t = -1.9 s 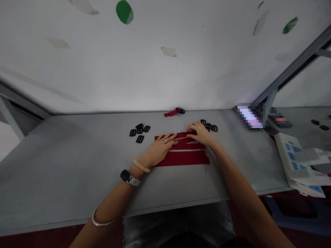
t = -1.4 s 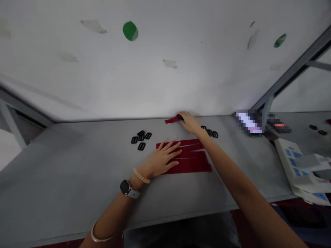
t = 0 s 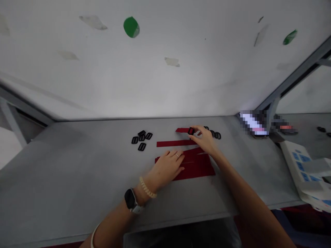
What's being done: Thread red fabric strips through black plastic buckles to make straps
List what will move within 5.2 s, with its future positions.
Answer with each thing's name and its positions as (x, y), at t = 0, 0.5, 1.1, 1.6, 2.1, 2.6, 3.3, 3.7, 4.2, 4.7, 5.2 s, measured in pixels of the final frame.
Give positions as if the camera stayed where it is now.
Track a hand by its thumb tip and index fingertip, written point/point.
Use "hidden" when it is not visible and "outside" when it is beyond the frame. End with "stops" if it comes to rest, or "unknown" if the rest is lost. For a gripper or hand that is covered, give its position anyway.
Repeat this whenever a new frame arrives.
red fabric strip: (184, 130) (175, 136) (173, 138) (172, 137) (172, 137) (176, 134) (178, 135) (174, 141) (171, 144) stops
batch of red fabric strips: (185, 163) (183, 163) (183, 164) (183, 164) (183, 164) (183, 160) (182, 157) stops
black plastic slider buckle: (191, 131) (182, 139) (179, 140) (180, 139) (179, 139) (183, 135) (185, 135) (181, 141) (177, 145) (175, 144) (173, 146)
left hand: (185, 166)/(186, 157) (187, 169)/(185, 155) (186, 167)/(183, 156) (186, 170)/(184, 158) (187, 170)/(184, 156) (184, 166)/(183, 154) (183, 160)/(181, 147) (170, 145)/(172, 142) (167, 144)/(169, 147) (168, 144)/(168, 145) (169, 145)/(171, 144)
right hand: (190, 135)/(189, 129) (182, 141)/(179, 135) (177, 144)/(177, 135) (174, 148)/(176, 133) (176, 145)/(175, 133) (181, 139)/(179, 133) (183, 140)/(182, 133) (180, 146)/(179, 138) (176, 152)/(174, 143) (174, 151)/(173, 143) (173, 150)/(175, 149)

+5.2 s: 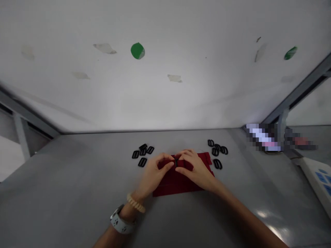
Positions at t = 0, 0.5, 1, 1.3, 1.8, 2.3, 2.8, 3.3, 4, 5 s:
red fabric strip: (173, 161) (175, 159) (167, 157) (169, 154) (173, 162) (187, 158) (189, 157) (189, 160) (189, 156) (186, 157)
batch of red fabric strips: (182, 178) (182, 178) (182, 178) (182, 178) (182, 178) (182, 178) (182, 178) (182, 178) (190, 175) (186, 174)
black plastic slider buckle: (176, 163) (174, 161) (156, 148) (146, 142) (143, 145) stops
black plastic loop buckle: hidden hidden (179, 162) (185, 158) (188, 156) (217, 140) (217, 147) (224, 142) stops
left hand: (173, 161)/(174, 159) (178, 166)/(177, 158) (177, 164)/(174, 158) (148, 145)/(147, 140) (152, 152)/(157, 147) (172, 164)/(177, 159) (169, 161)/(176, 157) (170, 159)/(172, 159) (185, 169)/(179, 150) (185, 178)/(176, 154)
right hand: (176, 167)/(179, 166) (184, 159)/(180, 163) (175, 174)/(173, 158) (181, 164)/(181, 158) (185, 161)/(185, 154) (211, 146)/(211, 139) (206, 151)/(206, 147) (197, 158)/(199, 155) (190, 161)/(188, 147) (180, 170)/(184, 153)

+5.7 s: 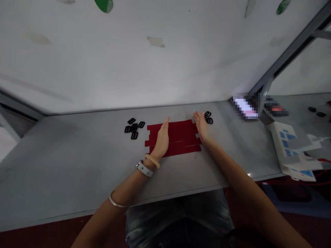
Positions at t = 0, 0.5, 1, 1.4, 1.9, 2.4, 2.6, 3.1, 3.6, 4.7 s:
red fabric strip: (173, 125) (168, 124) (167, 123) (167, 123) (168, 123) (168, 123) (168, 123) (168, 123) (162, 124) (159, 115)
black plastic slider buckle: (141, 125) (141, 125) (141, 125) (141, 125) (141, 125) (141, 125) (141, 125) (141, 125) (141, 125) (145, 116)
left hand: (164, 121)/(169, 116) (172, 120)/(176, 116) (172, 121)/(177, 116) unknown
right hand: (204, 112)/(195, 109) (205, 112)/(195, 110) (204, 120)/(198, 115) (205, 121)/(198, 115) (191, 126)/(190, 116) (171, 136)/(174, 124) (171, 136)/(174, 124) (171, 135)/(175, 123) (173, 127)/(170, 122) (168, 118)/(167, 123)

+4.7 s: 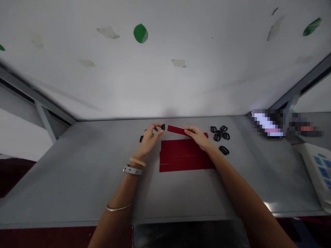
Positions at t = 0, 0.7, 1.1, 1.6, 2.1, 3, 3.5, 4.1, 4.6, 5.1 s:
red fabric strip: (184, 132) (180, 134) (174, 137) (177, 139) (180, 138) (178, 134) (180, 132) (175, 135) stops
black plastic slider buckle: (163, 127) (178, 136) (180, 136) (175, 136) (176, 138) (173, 133) (170, 132) hidden hidden hidden
black plastic loop buckle: (214, 130) (214, 130) (214, 130) (214, 130) (214, 130) (214, 130) (214, 130) (214, 129) (214, 129) (198, 129)
left hand: (162, 130)/(162, 127) (177, 139)/(175, 133) (179, 142)/(177, 134) (174, 141)/(175, 134) (176, 142)/(177, 136) (176, 136)/(173, 130) (170, 136)/(170, 129) (180, 141)/(181, 137) stops
right hand: (184, 130)/(183, 134) (179, 133)/(177, 131) (178, 137)/(177, 135) (182, 135)/(184, 130) (183, 134)/(183, 129) (181, 131)/(180, 124) (189, 130)/(188, 125) (199, 129)/(198, 122) (209, 129)/(210, 127) (197, 131)/(196, 128)

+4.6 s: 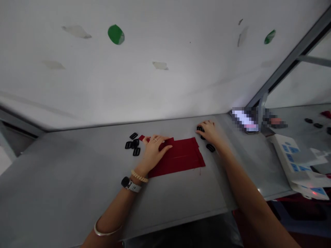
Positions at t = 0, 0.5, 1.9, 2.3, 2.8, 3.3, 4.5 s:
red fabric strip: (159, 141) (158, 142) (165, 146) (168, 148) (167, 144) (168, 147) (166, 145)
black plastic loop buckle: (200, 129) (184, 131) (171, 145) (172, 150) (175, 148) hidden hidden
left hand: (170, 145)/(170, 140) (170, 144)/(171, 139) (174, 149)/(172, 141) (170, 152)/(169, 143) (171, 148)/(168, 141) (176, 152)/(172, 146) (172, 147)/(170, 140)
right hand: (196, 130)/(197, 128) (184, 133)/(183, 130) (175, 141)/(175, 138) (180, 135)/(181, 133) (175, 141)/(174, 137) (176, 141)/(183, 139) (171, 145)/(170, 141)

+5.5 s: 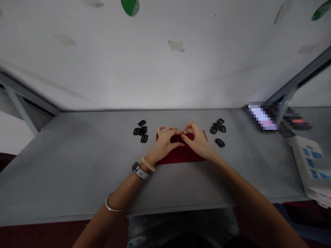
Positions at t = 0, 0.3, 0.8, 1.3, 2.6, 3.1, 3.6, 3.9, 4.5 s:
red fabric strip: (176, 138) (176, 138) (176, 137) (177, 137) (175, 136) (174, 133) (177, 133) (177, 131) (174, 124)
black plastic slider buckle: (180, 138) (180, 137) (181, 137) (182, 136) (182, 136) (180, 131) (183, 134) (184, 132) (183, 123)
left hand: (184, 144)/(183, 135) (182, 141)/(183, 135) (185, 140)/(184, 133) (186, 141)/(183, 132) (186, 140)/(180, 125) (181, 134)/(174, 121) (179, 130)/(176, 136) (176, 128)/(174, 134) (159, 123)/(159, 125)
right hand: (183, 135)/(185, 131) (182, 135)/(186, 131) (184, 133)/(192, 128) (185, 129)/(189, 128) (181, 133)/(180, 131) (179, 138)/(178, 131) (177, 138)/(178, 130) (179, 136)/(179, 131) (180, 127)/(179, 120)

